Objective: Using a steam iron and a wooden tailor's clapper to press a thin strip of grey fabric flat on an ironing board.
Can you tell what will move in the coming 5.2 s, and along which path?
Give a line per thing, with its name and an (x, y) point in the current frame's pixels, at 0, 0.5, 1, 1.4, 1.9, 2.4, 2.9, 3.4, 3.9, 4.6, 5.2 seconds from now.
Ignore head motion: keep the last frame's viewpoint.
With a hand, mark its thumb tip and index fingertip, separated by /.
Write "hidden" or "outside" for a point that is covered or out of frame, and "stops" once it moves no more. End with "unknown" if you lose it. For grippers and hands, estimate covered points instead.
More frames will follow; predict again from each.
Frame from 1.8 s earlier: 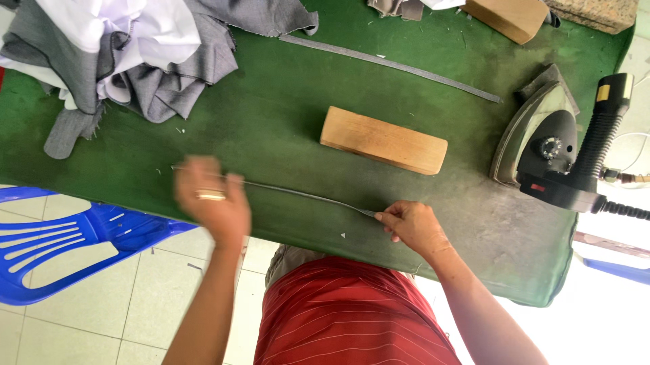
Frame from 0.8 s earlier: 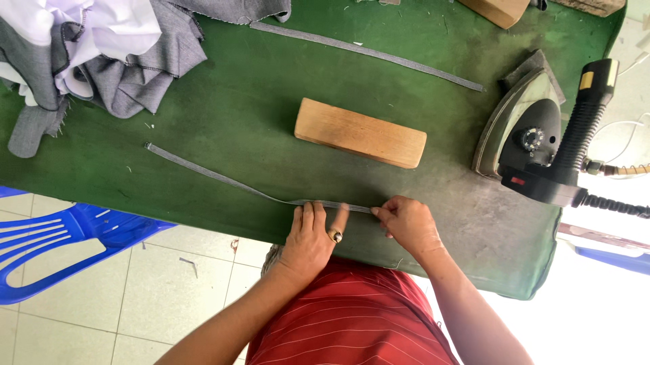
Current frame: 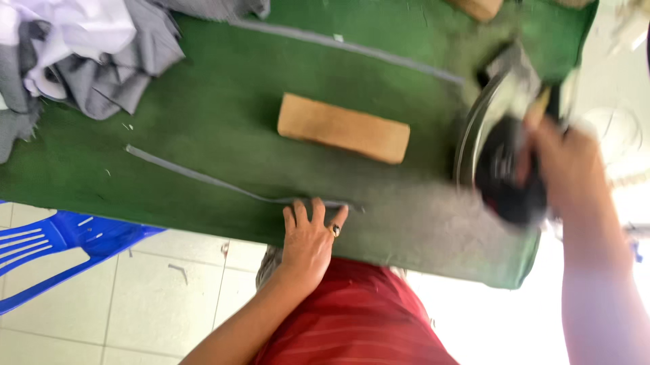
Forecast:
black and steel steam iron: (508, 162) (420, 227) (363, 216) (328, 207) (315, 204) (257, 197) (243, 194) (251, 197) (276, 197) (312, 198) (248, 196)
thin grey fabric strip: (244, 192) (246, 190) (226, 187) (222, 196) (226, 189) (166, 184) stops
left hand: (323, 236)/(344, 209) (321, 237)/(344, 210) (263, 217)/(271, 200) (218, 179)/(223, 192) (190, 173)/(178, 173) (167, 178)/(154, 165) (176, 174)/(146, 154) (180, 169)/(149, 150) (186, 169)/(152, 151) (194, 175)/(138, 165) (186, 177)/(136, 165)
right hand: (531, 119)/(523, 174) (389, 251)/(420, 242) (329, 244)/(359, 223) (289, 237)/(321, 214) (274, 236)/(309, 209) (210, 220)/(253, 194) (190, 215)/(235, 185) (208, 218)/(244, 186) (237, 220)/(272, 189) (272, 221)/(308, 198) (204, 220)/(243, 190)

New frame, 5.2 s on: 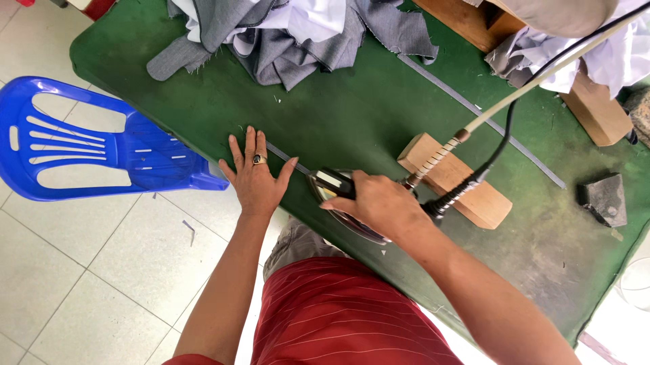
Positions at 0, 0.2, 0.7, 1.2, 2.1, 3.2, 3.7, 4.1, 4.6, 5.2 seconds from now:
black and steel steam iron: (366, 203) (354, 196) (344, 189) (347, 196) (347, 196) (348, 197) (359, 201) (373, 208) (402, 231) (404, 225)
wooden tailor's clapper: (455, 180) (455, 180) (455, 180) (455, 180) (455, 180) (455, 180) (455, 180) (455, 180) (460, 186) (271, 155)
thin grey fabric strip: (303, 169) (303, 169) (303, 169) (303, 169) (426, 239) (303, 165) stops
left hand: (294, 160)/(260, 133) (277, 155)/(260, 133) (266, 168)/(268, 132) (354, 264)/(354, 252) (414, 278)/(427, 259) (419, 281)/(417, 287) (349, 247)/(344, 240) (302, 151)/(304, 137) (439, 203)/(458, 173) (263, 175)/(286, 138)
right hand: (327, 208)/(359, 195) (313, 202)/(345, 185) (300, 191)/(335, 179) (438, 220)/(459, 246) (431, 255)/(431, 254) (307, 176)/(333, 189) (325, 189)/(349, 186) (340, 199)/(364, 195) (368, 226)/(392, 225) (369, 227)/(391, 227)

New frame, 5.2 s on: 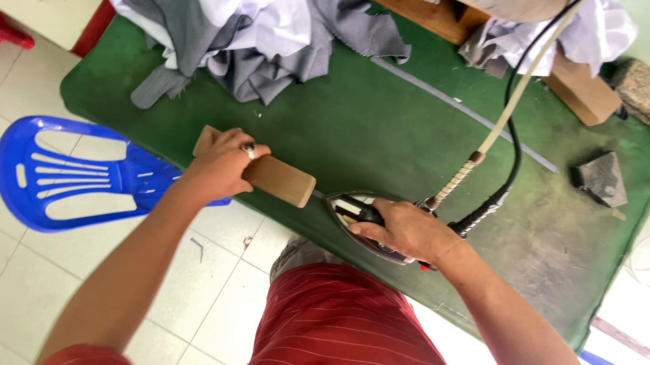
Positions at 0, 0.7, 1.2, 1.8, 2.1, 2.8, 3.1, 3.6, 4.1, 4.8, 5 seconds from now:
black and steel steam iron: (391, 225) (383, 226) (389, 233) (389, 233) (389, 233) (388, 233) (411, 236) (421, 245) (396, 234) (423, 250) (441, 256)
wooden tailor's clapper: (254, 167) (267, 172) (275, 184) (275, 184) (275, 184) (275, 184) (275, 184) (274, 168) (263, 157) (302, 178) (315, 187)
left hand: (250, 187)/(269, 150) (271, 205)/(285, 151) (414, 301)/(416, 279) (427, 280)/(417, 254) (424, 275)/(419, 248) (435, 276)/(432, 275) (417, 309)/(424, 302) (265, 183)/(286, 148) (258, 185)/(281, 155) (294, 204)/(320, 173) (307, 211)/(330, 179)
right hand: (353, 231)/(378, 228) (358, 233)/(372, 194) (436, 257)/(433, 252) (440, 254)/(442, 256) (423, 250)/(428, 235) (349, 228)/(371, 209) (380, 232)/(400, 220) (389, 250)/(405, 231) (358, 247)/(378, 230) (397, 264)/(408, 247) (418, 270)/(426, 252)

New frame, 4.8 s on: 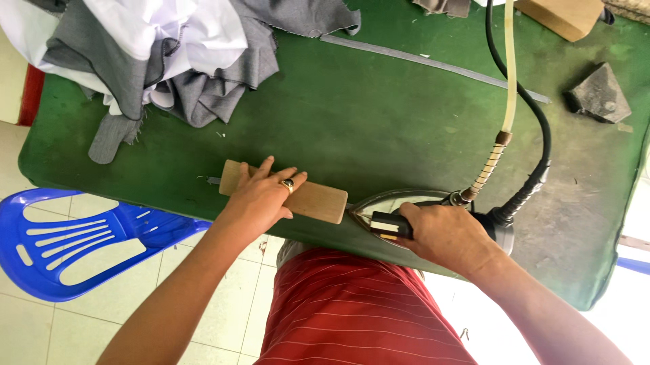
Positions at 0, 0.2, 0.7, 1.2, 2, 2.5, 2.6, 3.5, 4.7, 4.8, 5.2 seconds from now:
black and steel steam iron: (429, 223) (448, 224) (481, 231) (502, 237) (535, 240) (595, 172) (593, 157) (600, 158) stops
wooden tailor's clapper: (283, 192) (299, 196) (332, 203) (361, 208) (390, 213) (403, 213) (401, 213) (407, 207) (380, 199) (339, 197) (337, 176)
left hand: (287, 214)/(304, 175) (302, 217)/(315, 178) (328, 224)/(343, 185) (357, 227)/(370, 189) (383, 232)/(396, 193) (398, 233)/(411, 193) (399, 231)/(411, 192) (332, 232)/(323, 191) (279, 218)/(260, 184) (271, 217)/(249, 182) (265, 210)/(243, 180)
right hand: (406, 246)/(413, 225) (429, 245)/(432, 224) (465, 249)/(463, 227) (485, 256)/(488, 238) (514, 253)/(527, 244) outside/(631, 151) outside/(638, 132) (396, 228)/(395, 201) (371, 223)/(369, 196) (331, 219)/(330, 199) (323, 197)/(320, 178)

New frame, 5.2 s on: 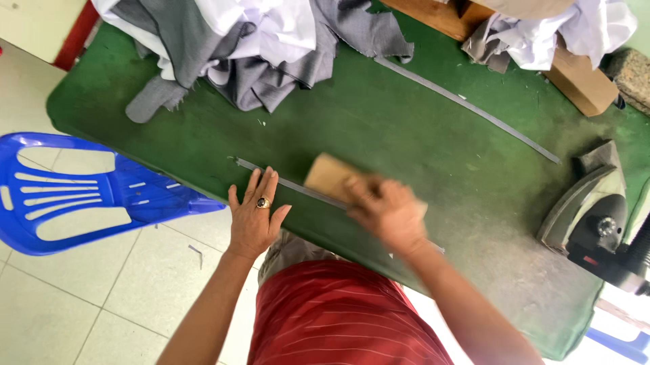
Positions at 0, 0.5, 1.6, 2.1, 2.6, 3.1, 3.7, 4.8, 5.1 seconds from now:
black and steel steam iron: (601, 225) (601, 225) (615, 234) (489, 288) (447, 267) (422, 254) (375, 228) (440, 265) (437, 265)
wooden tailor's clapper: (366, 190) (466, 157) (466, 157) (466, 157) (466, 157) (466, 157) (466, 157) (421, 177) (317, 202)
thin grey fabric strip: (333, 202) (351, 211) (464, 254) (548, 274) stops
left hand: (289, 207)/(275, 173) (345, 243)/(348, 206) (408, 281)/(420, 245) (402, 284)/(414, 238) (345, 246)/(348, 207) (330, 238)/(330, 198) (289, 202)/(278, 169) (428, 207)/(465, 180) (332, 231)/(339, 197)
right hand: (348, 207)/(351, 188) (422, 254)/(432, 247) outside (469, 305)/(492, 303) (421, 289)/(443, 278) (386, 264)/(408, 251) (344, 237)/(360, 224) (419, 275)/(428, 261) (417, 276)/(429, 264)

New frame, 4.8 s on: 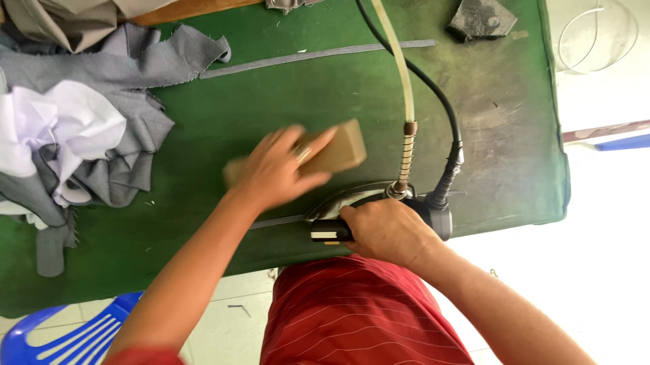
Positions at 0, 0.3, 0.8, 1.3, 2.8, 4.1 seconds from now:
black and steel steam iron: (378, 215) (378, 215) (394, 209) (435, 200) (511, 196) (534, 80)
wooden tailor's clapper: (297, 157) (233, 237) (252, 231) (293, 223) (383, 203) (431, 198)
left hand: (324, 177)/(333, 134) (265, 252)/(251, 219) (286, 246)/(288, 218) (324, 237)/(330, 208) (408, 222)/(426, 189) (455, 215)/(479, 178)
right hand: (350, 245)/(355, 225) (352, 246)/(358, 226) (372, 236)/(376, 215) (404, 222)/(415, 202) (489, 195)/(498, 184) (538, 22)/(544, 46)

